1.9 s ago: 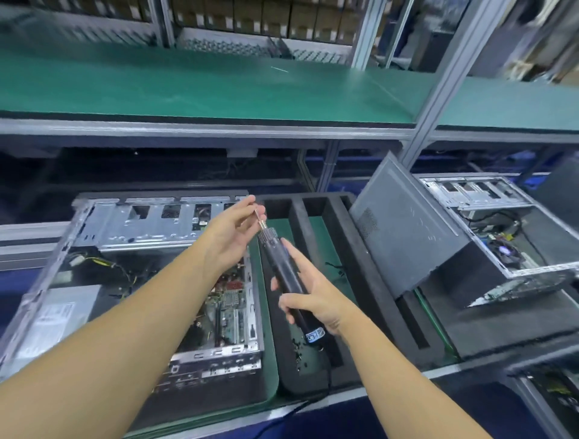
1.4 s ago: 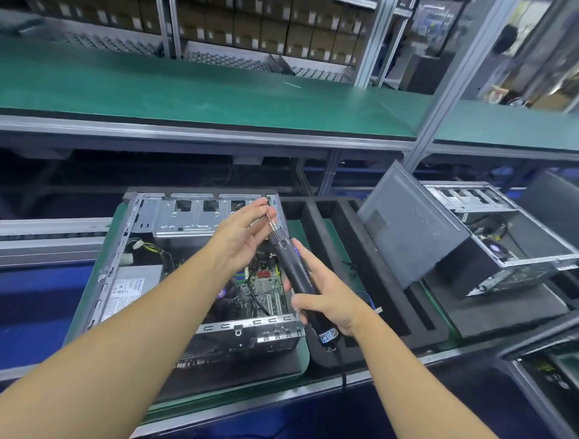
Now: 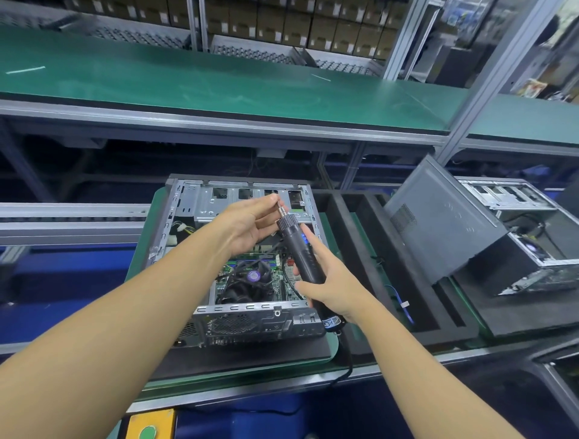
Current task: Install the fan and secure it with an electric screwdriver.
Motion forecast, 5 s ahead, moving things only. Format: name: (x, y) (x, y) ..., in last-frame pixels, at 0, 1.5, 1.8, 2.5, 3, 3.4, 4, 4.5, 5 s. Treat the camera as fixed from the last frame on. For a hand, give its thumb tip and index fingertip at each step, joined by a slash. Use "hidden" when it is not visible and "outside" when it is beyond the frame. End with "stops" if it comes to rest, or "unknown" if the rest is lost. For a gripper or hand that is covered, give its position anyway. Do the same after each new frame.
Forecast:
black corded electric screwdriver: (308, 267) (320, 318) (326, 339) (292, 422) (297, 419) (289, 428) (280, 426) (270, 427) (265, 426)
small screw: (279, 204) (301, 239) (308, 255) (277, 324) (263, 328) (259, 336) (256, 336) hidden hidden
left hand: (278, 199)/(282, 200) (251, 327)/(256, 301) (254, 324)/(260, 290) (259, 317)/(261, 292) (262, 312)/(264, 292) (260, 308)/(263, 290) (255, 312)/(265, 292) stops
right hand: (292, 285)/(300, 224) (299, 331)/(319, 267) (305, 358)/(325, 287) outside/(294, 358) outside/(289, 359) outside/(283, 366) outside/(279, 364) outside/(273, 361) (238, 434)/(269, 357)

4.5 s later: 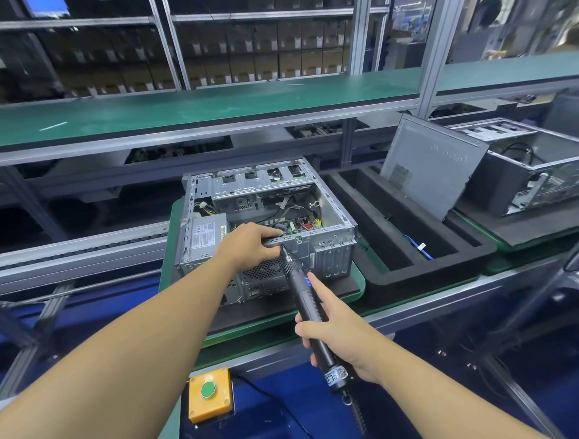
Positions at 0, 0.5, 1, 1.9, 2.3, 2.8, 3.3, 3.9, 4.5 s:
black corded electric screwdriver: (313, 320) (308, 317) (305, 314) (410, 224) (426, 207) (414, 217) (416, 207) (391, 230) (372, 246)
small screw: hidden hidden hidden hidden hidden hidden hidden (336, 180) (314, 190)
left hand: (278, 247)/(284, 232) (277, 246)/(284, 230) (277, 247)/(284, 231) (358, 196)/(363, 198) (368, 244)/(373, 246) (368, 258)/(371, 260) (370, 185)/(369, 184) (331, 180)/(337, 177) (312, 186)/(319, 194)
right hand: (295, 331)/(303, 271) (286, 320)/(299, 269) (286, 323)/(298, 265) (396, 222)/(402, 187) (413, 209)/(413, 203) (403, 216)/(401, 213) (402, 207)/(395, 200) (377, 236)/(361, 221) (358, 255)/(342, 235)

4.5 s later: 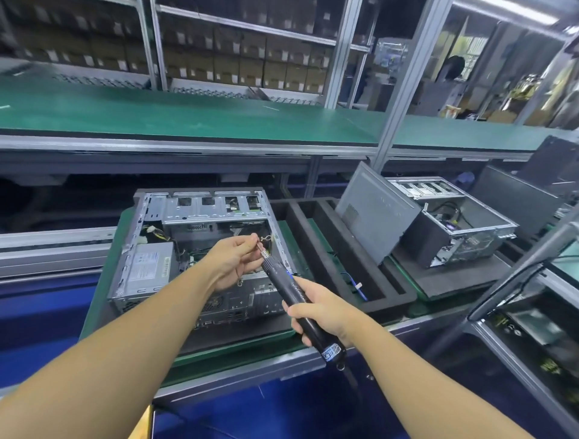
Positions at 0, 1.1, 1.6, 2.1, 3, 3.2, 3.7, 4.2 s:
black corded electric screwdriver: (299, 306) (243, 346) (237, 380) (209, 398) (198, 396) (188, 397) (186, 393) (189, 397)
small screw: (259, 242) (220, 272) (206, 309) (178, 330) (176, 324) hidden hidden hidden
left hand: (258, 237)/(262, 246) (190, 291)/(186, 256) (174, 312)/(170, 294) (178, 309)/(175, 290) (177, 307)/(181, 283) (178, 306)/(182, 282) (179, 308)/(184, 281) (176, 305)/(189, 276)
right hand: (285, 314)/(276, 291) (225, 371)/(237, 297) (224, 409)/(225, 335) (193, 425)/(202, 349) (178, 419)/(197, 344) (162, 422)/(191, 344) (162, 415)/(190, 340) (166, 425)/(189, 347)

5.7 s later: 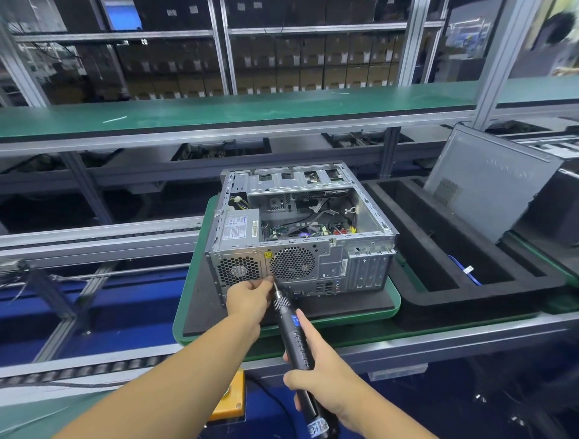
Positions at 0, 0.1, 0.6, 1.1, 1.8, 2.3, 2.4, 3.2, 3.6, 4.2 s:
black corded electric screwdriver: (300, 361) (299, 358) (298, 353) (298, 352) (299, 350) (311, 346) (316, 348) (309, 350) (309, 352) (301, 351)
left hand: (269, 279)/(268, 283) (269, 280)/(269, 283) (272, 284)/(271, 284) (273, 280)/(271, 281) (282, 276)/(294, 290) (292, 273)/(294, 291) (295, 270)/(294, 290) (290, 277)/(294, 293) (291, 279)/(294, 294) (283, 276)/(289, 288)
right hand: (283, 384)/(293, 309) (281, 380)/(291, 306) (279, 377)/(290, 303) (279, 376)/(286, 303) (275, 360)/(287, 308) (304, 376)/(296, 345) (311, 388)/(301, 354) (297, 359)/(299, 368) (295, 362)/(300, 369) (288, 337)/(290, 353)

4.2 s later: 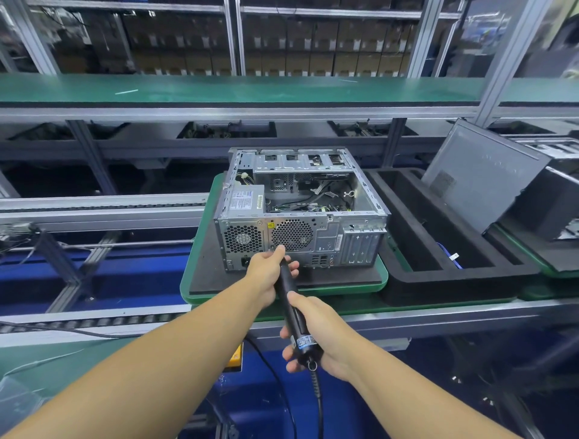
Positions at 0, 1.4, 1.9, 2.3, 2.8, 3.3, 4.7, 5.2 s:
black corded electric screwdriver: (295, 310) (287, 310) (288, 312) (284, 313) (285, 311) (281, 314) (280, 315) (288, 315)
left hand: (283, 246)/(288, 258) (255, 239)/(258, 246) (277, 241)/(272, 220) (275, 239)/(275, 219) (275, 238)/(273, 222) (276, 239)/(274, 223) (278, 239)/(277, 220) (280, 235)/(277, 217)
right hand: (285, 294)/(285, 309) (279, 298)/(275, 300) (284, 304)/(276, 310) (275, 300)/(272, 306) (277, 306)/(274, 308) (276, 304)/(271, 309) (278, 304)/(270, 304) (283, 308)/(279, 317)

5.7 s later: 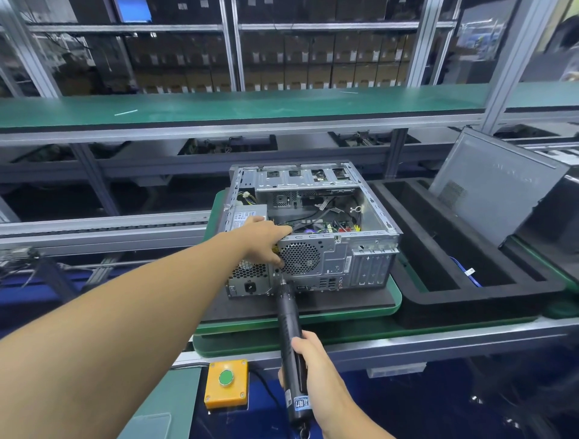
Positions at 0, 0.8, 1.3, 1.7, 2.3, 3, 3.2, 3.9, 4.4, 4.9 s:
black corded electric screwdriver: (292, 349) (296, 350) (289, 353) (290, 348) (293, 347) (290, 347) (290, 341) (296, 350) (299, 359) (301, 361)
left hand: (286, 262)/(281, 241) (286, 263)/(283, 241) (283, 264)/(282, 242) (280, 263)/(281, 241) (283, 264)/(287, 237) (282, 262)/(283, 242) (284, 263)/(284, 242) (272, 277)/(269, 284) (277, 269)/(273, 276) (277, 272)/(282, 275)
right hand: (292, 342)/(282, 339) (294, 341)/(287, 337) (285, 344)/(279, 340) (286, 338)/(280, 337) (290, 337)/(282, 338) (284, 332)/(278, 344) (285, 326)/(278, 345) (291, 337)/(287, 349) (296, 345)/(288, 348) (295, 346)/(287, 348)

